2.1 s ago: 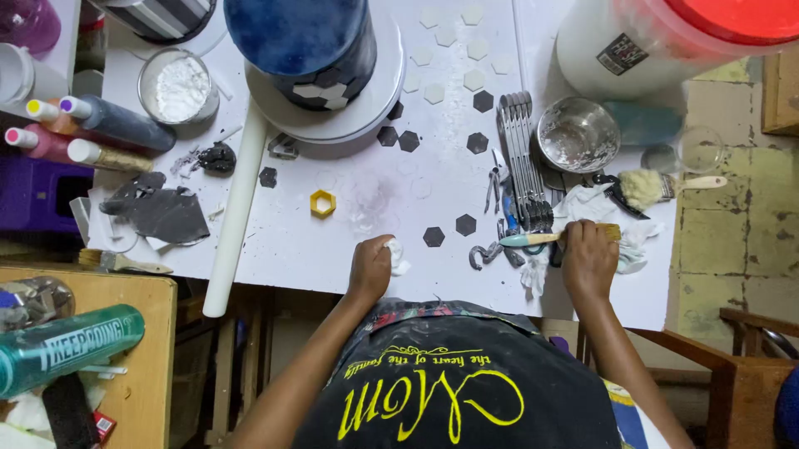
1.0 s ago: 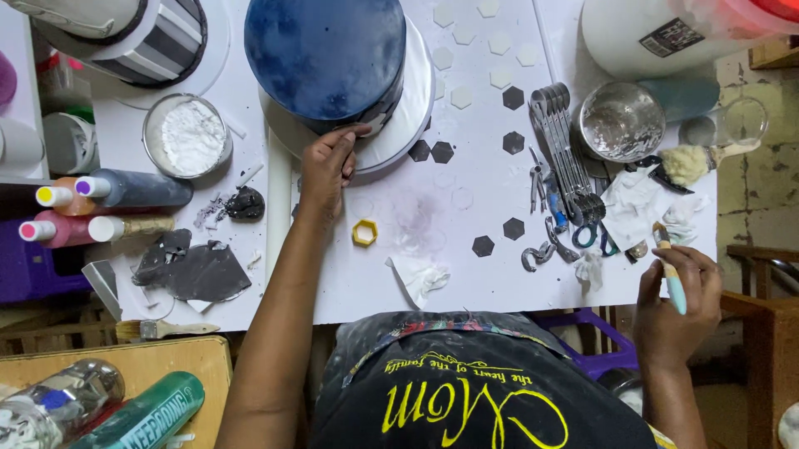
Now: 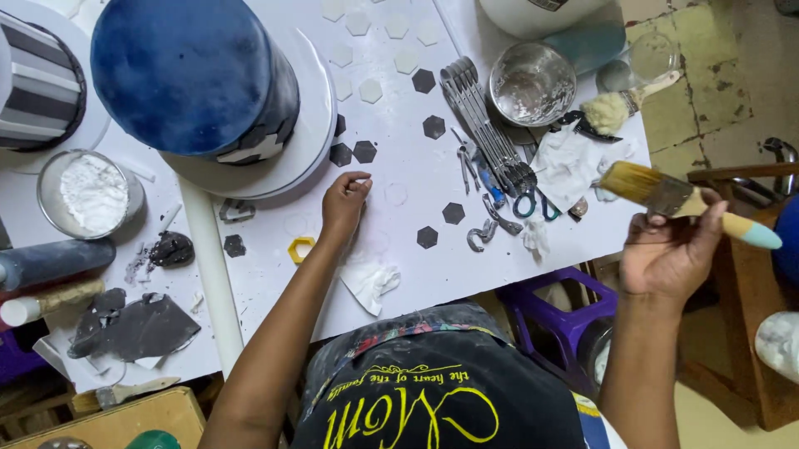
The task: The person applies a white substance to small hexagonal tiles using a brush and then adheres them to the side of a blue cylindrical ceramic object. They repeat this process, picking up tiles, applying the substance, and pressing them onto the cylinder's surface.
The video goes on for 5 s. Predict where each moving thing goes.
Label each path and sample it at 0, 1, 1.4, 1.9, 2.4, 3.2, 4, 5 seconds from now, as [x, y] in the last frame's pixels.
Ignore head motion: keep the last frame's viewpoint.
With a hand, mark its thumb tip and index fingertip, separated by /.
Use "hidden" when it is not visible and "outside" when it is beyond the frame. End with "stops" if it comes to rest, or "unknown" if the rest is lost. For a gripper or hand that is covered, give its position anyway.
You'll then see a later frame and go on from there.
teal-handled brush: [687, 203] [584, 204] [564, 197] [515, 186] [498, 180] [498, 180] [535, 185] [538, 194]
black hexagonal tile: [365, 151] [370, 165] [385, 176] [392, 198] [407, 204] [402, 204] [416, 215] [345, 233]
left hand: [369, 182]/[370, 177] [380, 172]/[361, 157] [384, 173]/[381, 171] [392, 197]/[378, 171] [390, 195]/[401, 180] [393, 198]/[401, 185] [365, 192]/[414, 195] [337, 242]/[344, 212]
right hand: [719, 206]/[704, 198] [596, 199]/[582, 194] [572, 189]/[556, 186] [515, 178]/[501, 176] [493, 173]/[481, 173] [494, 172]/[481, 172] [534, 175]/[522, 175] [347, 227]/[346, 227]

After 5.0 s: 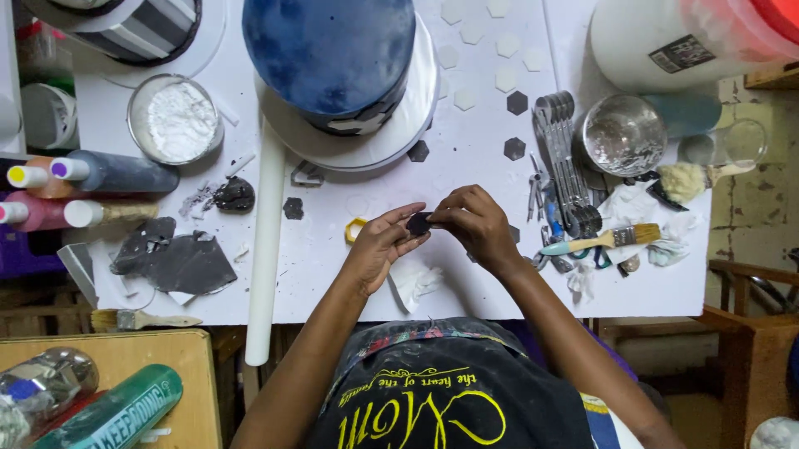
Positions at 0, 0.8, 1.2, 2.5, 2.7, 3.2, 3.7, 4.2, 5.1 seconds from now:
black hexagonal tile: [418, 224] [318, 122] [310, 123] [314, 122] [317, 125] [317, 125] hidden hidden hidden
left hand: [411, 231]/[422, 204] [310, 127]/[304, 125] [307, 123]/[302, 119] [315, 120]/[224, 62] [329, 136]/[224, 65] [336, 130]/[227, 65] [349, 125]/[238, 62] [328, 136]/[223, 65] [417, 283]/[426, 285]
right hand: [431, 220]/[430, 219] [358, 180]/[361, 169] [361, 183]/[360, 176] [374, 170]/[383, 159] [375, 171]/[383, 159] [377, 170]/[384, 159] [381, 169]/[388, 158] [420, 191]/[418, 174] [624, 253]/[627, 247]

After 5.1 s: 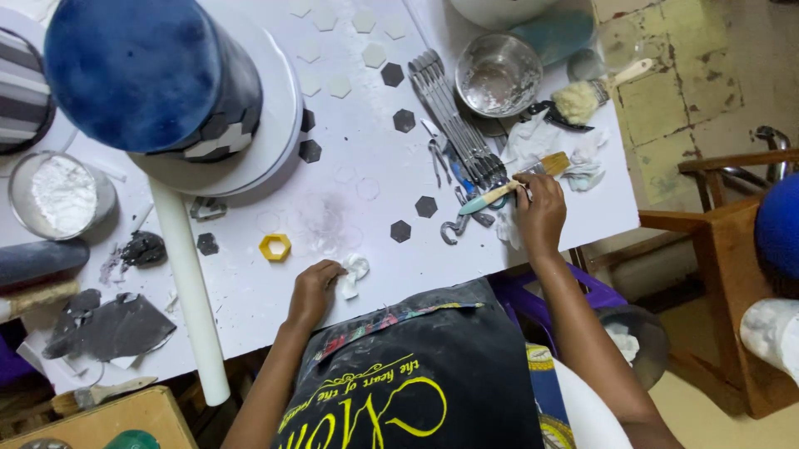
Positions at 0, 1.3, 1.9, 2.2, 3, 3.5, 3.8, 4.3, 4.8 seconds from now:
teal-handled brush: [514, 185] [616, 193] [583, 182] [476, 164] [428, 167] [450, 170] [457, 183] [526, 158] [524, 161]
white hexagonal tile: [373, 55] [368, 59] [379, 104] [366, 202] [344, 219] [363, 211] [371, 210] [358, 214] [355, 197]
left hand: [340, 277]/[347, 276] [367, 58]/[356, 48] [373, 89]/[375, 85] [348, 178]/[373, 171] [315, 202]/[349, 175] [331, 196]/[366, 174] [342, 198]/[375, 176] [318, 202]/[357, 193] [308, 208]/[361, 205]
right hand: [518, 188]/[518, 181] [607, 178]/[610, 171] [584, 172]/[574, 166] [484, 153]/[466, 155] [422, 161]/[408, 164] [445, 163]/[432, 166] [450, 175]/[438, 179] [514, 174]/[504, 152] [357, 194]/[358, 187]

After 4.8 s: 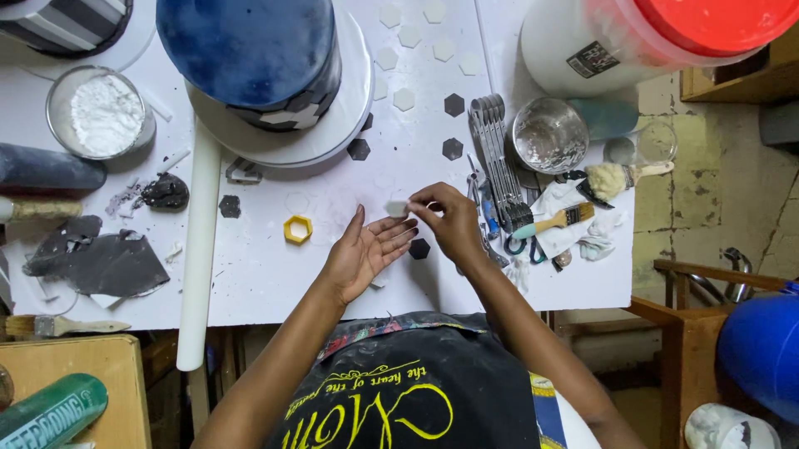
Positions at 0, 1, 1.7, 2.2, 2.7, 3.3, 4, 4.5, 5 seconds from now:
white hexagonal tile: [397, 208] [313, 187] [249, 125] [252, 123] [257, 122] [261, 118] [275, 124] stops
left hand: [358, 205]/[405, 218] [304, 197]/[290, 176] [235, 130]/[225, 126] [238, 126]/[225, 126] [236, 127]/[221, 126] [245, 121]/[217, 118] [269, 121]/[206, 110] [268, 133]/[202, 116] [235, 153]/[239, 152]
right hand: [407, 207]/[410, 201] [321, 184]/[323, 178] [278, 163]/[279, 162] [268, 154]/[273, 157] [263, 134]/[260, 139] [268, 128]/[266, 140] [280, 138]/[279, 137] [275, 139]/[274, 137] [308, 176]/[305, 181]

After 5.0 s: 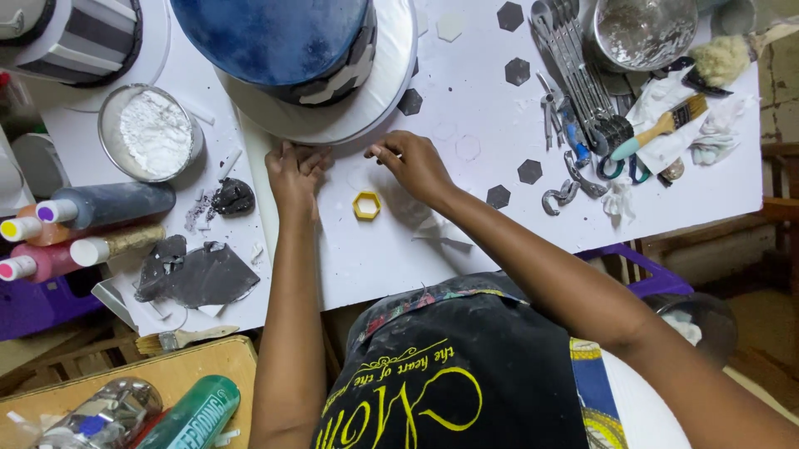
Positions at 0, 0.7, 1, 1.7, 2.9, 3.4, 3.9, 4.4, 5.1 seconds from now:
crumpled white tissue: [439, 227] [439, 227] [439, 227] [439, 227] [439, 227] [439, 227] [439, 227] [457, 217] [496, 228]
blue cylinder on white turntable: [287, 47] [300, 39] [289, 22] [282, 13] [301, 6] [291, 18] stops
left hand: [290, 141]/[291, 138] [368, 162]/[365, 154] [373, 157]/[367, 150] [357, 154]/[360, 134] [319, 165]/[313, 156] [322, 154]/[326, 153] [455, 199]/[438, 179] [468, 241]/[455, 201] [501, 242]/[499, 232]
right hand: [373, 146]/[369, 152] [410, 70]/[423, 15] [384, 51]/outside [390, 55]/[420, 1] [526, 150]/[526, 125] [660, 158]/[645, 170] [655, 176]/[677, 169] [545, 218]/[538, 202] [503, 225]/[501, 221]

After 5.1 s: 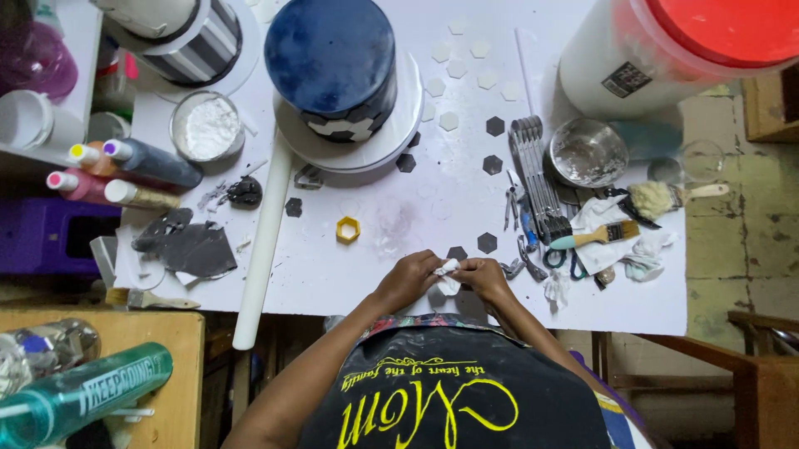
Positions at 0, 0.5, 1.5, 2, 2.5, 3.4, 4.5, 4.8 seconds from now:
teal-handled brush: [594, 236] [594, 236] [635, 274] [643, 285] [647, 270] [534, 231] [540, 235] [530, 234]
crumpled white tissue: [447, 276] [455, 280] [455, 253] stops
white hexagonal tile: [434, 86] [434, 86] hidden hidden [476, 136] [445, 224] [449, 226] [455, 231]
left hand: [441, 277]/[442, 268] [445, 277]/[448, 271] [441, 97]/[427, 78] [450, 87]/[444, 88] [472, 121]/[479, 123] [428, 187]/[470, 190] [450, 206]/[472, 196] [458, 210]/[480, 205]
right hand: [453, 275]/[452, 272] [458, 279]/[466, 278] [626, 277]/[637, 258] [647, 272]/[653, 258] [649, 255]/[651, 242] [545, 217]/[535, 216] stops

